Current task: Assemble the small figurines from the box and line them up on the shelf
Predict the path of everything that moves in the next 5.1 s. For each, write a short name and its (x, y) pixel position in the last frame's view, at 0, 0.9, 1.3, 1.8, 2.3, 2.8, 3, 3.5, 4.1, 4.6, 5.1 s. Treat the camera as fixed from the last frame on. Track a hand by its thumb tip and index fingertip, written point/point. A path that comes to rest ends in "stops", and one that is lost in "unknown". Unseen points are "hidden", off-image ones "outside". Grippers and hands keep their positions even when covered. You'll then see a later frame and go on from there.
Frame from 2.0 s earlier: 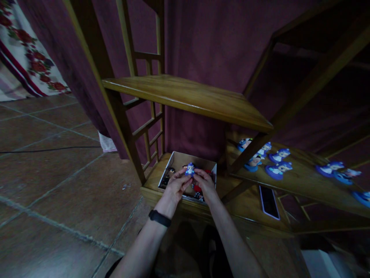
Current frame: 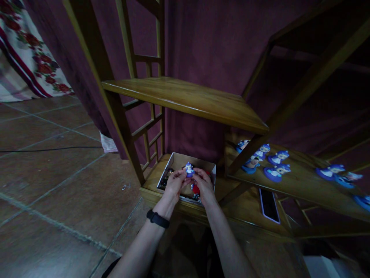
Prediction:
purple and white figurine: (189, 169) (193, 175) (194, 178) (188, 179) (183, 177) (184, 178) (185, 179) (187, 179) (187, 181) (187, 179) (183, 175)
left hand: (189, 173)/(186, 172) (189, 179)/(188, 177) (191, 180)/(190, 178) (183, 182)/(183, 179) (179, 180)/(178, 178) (181, 180)/(179, 178) (182, 181)/(181, 178) (183, 182)/(182, 175) (184, 181)/(183, 175) (183, 178)/(182, 175) (179, 177)/(180, 176)
right hand: (194, 174)/(194, 170) (200, 178)/(198, 177) (199, 180)/(198, 179) (192, 180)/(192, 179) (187, 179)/(187, 179) (188, 179)/(188, 179) (187, 179)/(188, 178) (190, 178)/(189, 175) (194, 176)/(192, 178) (192, 177)/(190, 175) (189, 178)/(187, 177)

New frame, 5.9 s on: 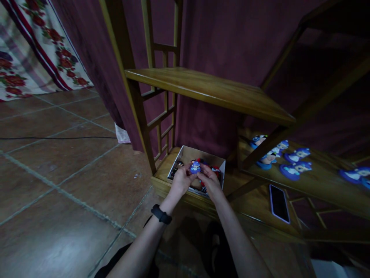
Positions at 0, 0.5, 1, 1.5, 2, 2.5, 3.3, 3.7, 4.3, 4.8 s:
purple and white figurine: (195, 167) (196, 165) (199, 171) (203, 173) (206, 176) (193, 168) (198, 165) (198, 165) (195, 165) (198, 163)
left hand: (199, 175)/(198, 168) (198, 174)/(197, 170) (195, 178)/(196, 164) (194, 177)/(198, 165) (197, 177)/(201, 166) (197, 174)/(195, 165) (198, 170)/(197, 167) (195, 168)/(194, 167) (190, 164)/(191, 166) (194, 166)/(193, 166)
right hand: (198, 173)/(198, 164) (201, 172)/(200, 166) (199, 177)/(200, 165) (198, 177)/(201, 165) (198, 178)/(203, 164) (198, 173)/(197, 164) (206, 165)/(202, 161) (205, 166)/(202, 162) (198, 171)/(196, 165) (200, 168)/(198, 165)

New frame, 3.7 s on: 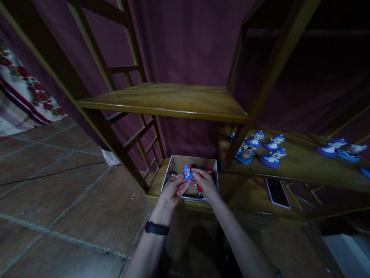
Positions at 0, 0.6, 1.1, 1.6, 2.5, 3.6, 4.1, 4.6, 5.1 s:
left hand: (185, 177)/(184, 176) (179, 174)/(181, 176) (183, 175)/(183, 176) (183, 176)/(184, 174) (185, 176)/(184, 174) (188, 175)/(188, 169) (188, 174)/(187, 172) stops
right hand: (194, 173)/(191, 170) (187, 180)/(186, 173) (189, 176)/(188, 173) (190, 179)/(188, 170) (192, 176)/(192, 176) (197, 176)/(194, 174) stops

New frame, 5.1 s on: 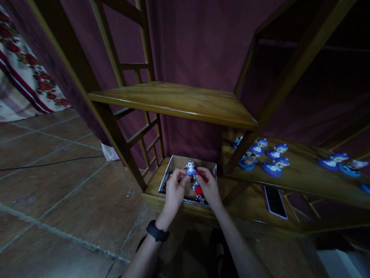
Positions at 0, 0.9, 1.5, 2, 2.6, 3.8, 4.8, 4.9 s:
left hand: (190, 178)/(188, 176) (190, 179)/(193, 176) (192, 178)/(190, 175) (191, 179)/(192, 176) (192, 181)/(196, 177) (196, 181)/(188, 175) (195, 183)/(193, 175) (195, 183)/(193, 175)

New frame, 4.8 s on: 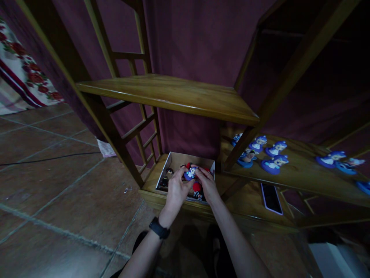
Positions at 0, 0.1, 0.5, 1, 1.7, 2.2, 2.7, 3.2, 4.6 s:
left hand: (193, 180)/(191, 172) (193, 180)/(191, 171) (193, 176)/(188, 170) (195, 178)/(190, 171) (191, 177)/(186, 168) (191, 179)/(190, 170) (190, 182)/(191, 172) (190, 180)/(189, 172) (189, 177)/(183, 172)
right hand: (197, 171)/(193, 166) (197, 170)/(193, 166) (195, 172)/(193, 169) (195, 174)/(193, 170) (193, 172)/(191, 170) (192, 172)/(189, 168) (189, 175)/(188, 169) (191, 174)/(188, 167) (192, 175)/(188, 170)

